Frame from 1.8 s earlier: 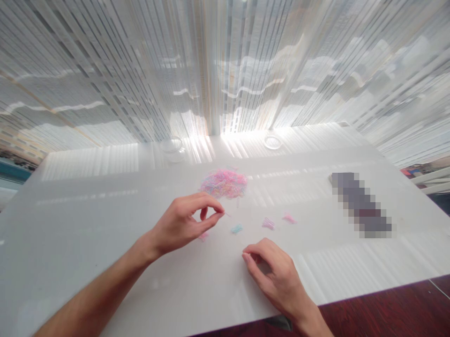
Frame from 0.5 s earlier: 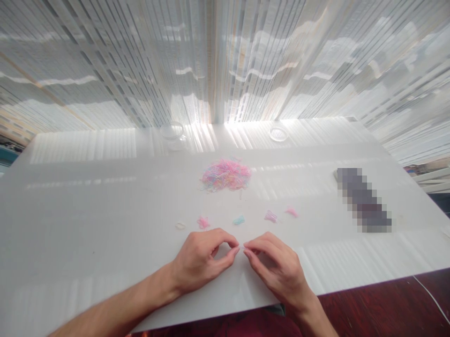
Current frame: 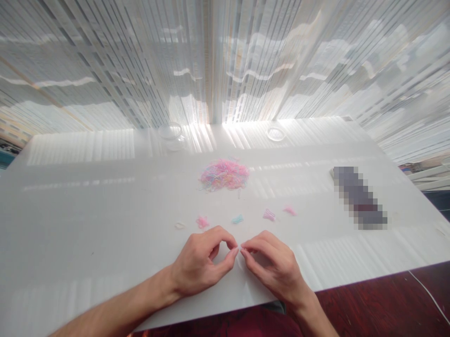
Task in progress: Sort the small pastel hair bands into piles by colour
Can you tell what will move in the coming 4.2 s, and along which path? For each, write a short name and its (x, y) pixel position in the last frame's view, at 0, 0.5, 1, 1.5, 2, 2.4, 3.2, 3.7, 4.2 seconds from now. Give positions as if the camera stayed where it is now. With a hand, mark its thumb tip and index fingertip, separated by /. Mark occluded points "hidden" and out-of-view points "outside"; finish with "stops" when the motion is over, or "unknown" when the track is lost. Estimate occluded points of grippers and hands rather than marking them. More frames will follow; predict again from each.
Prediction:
small purple hair band: (239, 247) (244, 242) (272, 217) (270, 215) (270, 216) hidden hidden hidden hidden
small purple hair band: hidden hidden hidden hidden hidden hidden (244, 188) (241, 251) (243, 255)
left hand: (232, 250)/(234, 251) (232, 247)/(235, 245) (230, 248)/(237, 242) (230, 247)/(237, 242) (232, 252)/(240, 249) (226, 211)/(231, 206) (230, 187)/(231, 196) (231, 244)/(239, 249) (237, 258)/(245, 257)
right hand: (246, 251)/(242, 252) (250, 246)/(247, 246) (277, 220)/(275, 219) (273, 221)/(273, 214) (273, 220)/(272, 217) (276, 224)/(272, 224) (282, 227)/(279, 228) (273, 242)/(270, 243) (250, 258)/(245, 257)

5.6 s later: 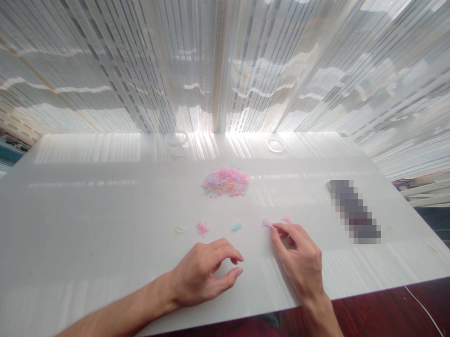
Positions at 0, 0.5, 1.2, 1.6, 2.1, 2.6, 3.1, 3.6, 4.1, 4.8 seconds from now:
left hand: (234, 269)/(241, 265) (235, 272)/(243, 267) (237, 275)/(246, 273) (236, 274)/(244, 272) (238, 276)/(245, 274) (238, 276)/(243, 276) (238, 278)/(243, 279) (237, 277)/(242, 281) (239, 275)/(245, 280) (217, 186)/(220, 175)
right hand: (273, 230)/(272, 229) (269, 229)/(270, 220) (278, 232)/(275, 229) (276, 230)/(274, 229) (271, 231)/(266, 224) (277, 235)/(271, 230) (273, 232)/(265, 226) (274, 232)/(268, 224) (276, 233)/(271, 229) (278, 239)/(275, 238)

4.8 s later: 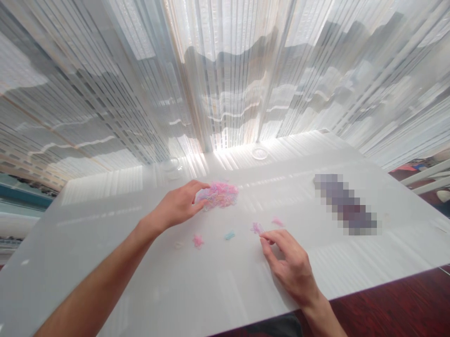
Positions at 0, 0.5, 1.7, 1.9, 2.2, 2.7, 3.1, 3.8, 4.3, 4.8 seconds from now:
small tangle of pastel hair bands: hidden (204, 195) (234, 266) (232, 265) (230, 265) (229, 264) (228, 266) (229, 265) (229, 267) (229, 261)
left hand: (205, 200)/(209, 190) (202, 195)/(205, 196) (225, 263)/(231, 265) (225, 264)/(231, 263) (223, 271)/(228, 263) (221, 264)/(225, 265) (221, 265)/(224, 267) (221, 263)/(224, 266) (220, 265)/(224, 265) (216, 261)/(220, 267)
right hand: (264, 240)/(260, 240) (263, 242)/(258, 241) (260, 242)/(255, 242) (259, 247)/(253, 246) (243, 268)/(236, 260) (240, 266)/(235, 264) (236, 270)/(230, 262) (239, 263)/(235, 264) (239, 263)/(233, 260) (240, 259)/(233, 259)

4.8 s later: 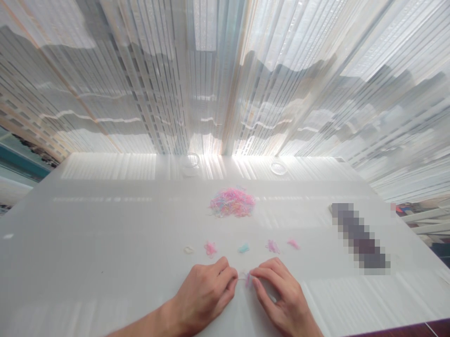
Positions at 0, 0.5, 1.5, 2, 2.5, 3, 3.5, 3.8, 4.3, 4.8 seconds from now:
small pale yellow hair band: hidden hidden hidden hidden hidden hidden hidden hidden (247, 281) (238, 271)
left hand: (232, 275)/(234, 282) (237, 282)/(238, 287) (238, 280)/(241, 279) (242, 280)/(244, 276) (241, 282)/(244, 281) (240, 281)/(243, 283) (243, 288)/(249, 280) (241, 283)/(246, 282) (240, 281)/(244, 283) (233, 274)/(240, 275)

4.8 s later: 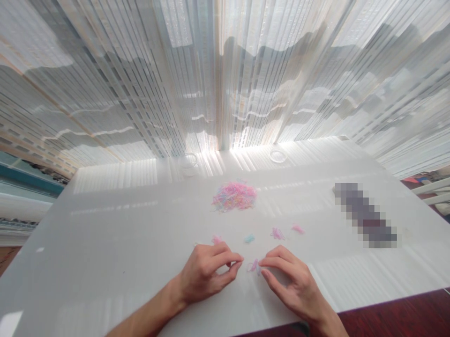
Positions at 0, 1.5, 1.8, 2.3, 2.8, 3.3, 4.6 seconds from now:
small pale yellow hair band: (243, 260) (199, 241) stops
left hand: (239, 263)/(245, 264) (192, 244)/(196, 244) (205, 244)/(209, 245) (246, 270)/(250, 265) (247, 269)/(249, 269) (245, 265)/(245, 268) (250, 270)/(252, 271)
right hand: (264, 269)/(258, 267) (264, 266)/(259, 268) (274, 255)/(270, 260) (270, 259)/(264, 261) (260, 266)/(255, 263) (261, 265)/(256, 265) (263, 270)/(257, 267)

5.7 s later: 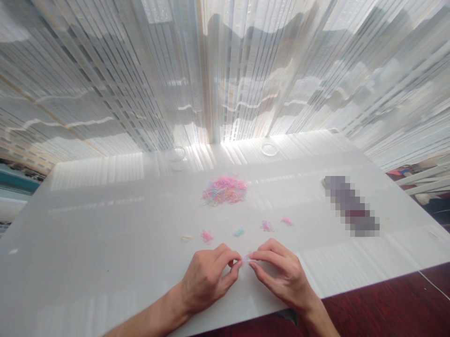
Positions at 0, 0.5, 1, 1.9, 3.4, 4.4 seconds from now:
small purple hair band: (247, 259) (253, 249) (272, 228) (267, 225) hidden hidden
right hand: (254, 263)/(250, 259) (261, 251)/(256, 250) (276, 230)/(276, 230) (270, 230)/(270, 226) (251, 260)/(247, 256) (253, 258)/(247, 257)

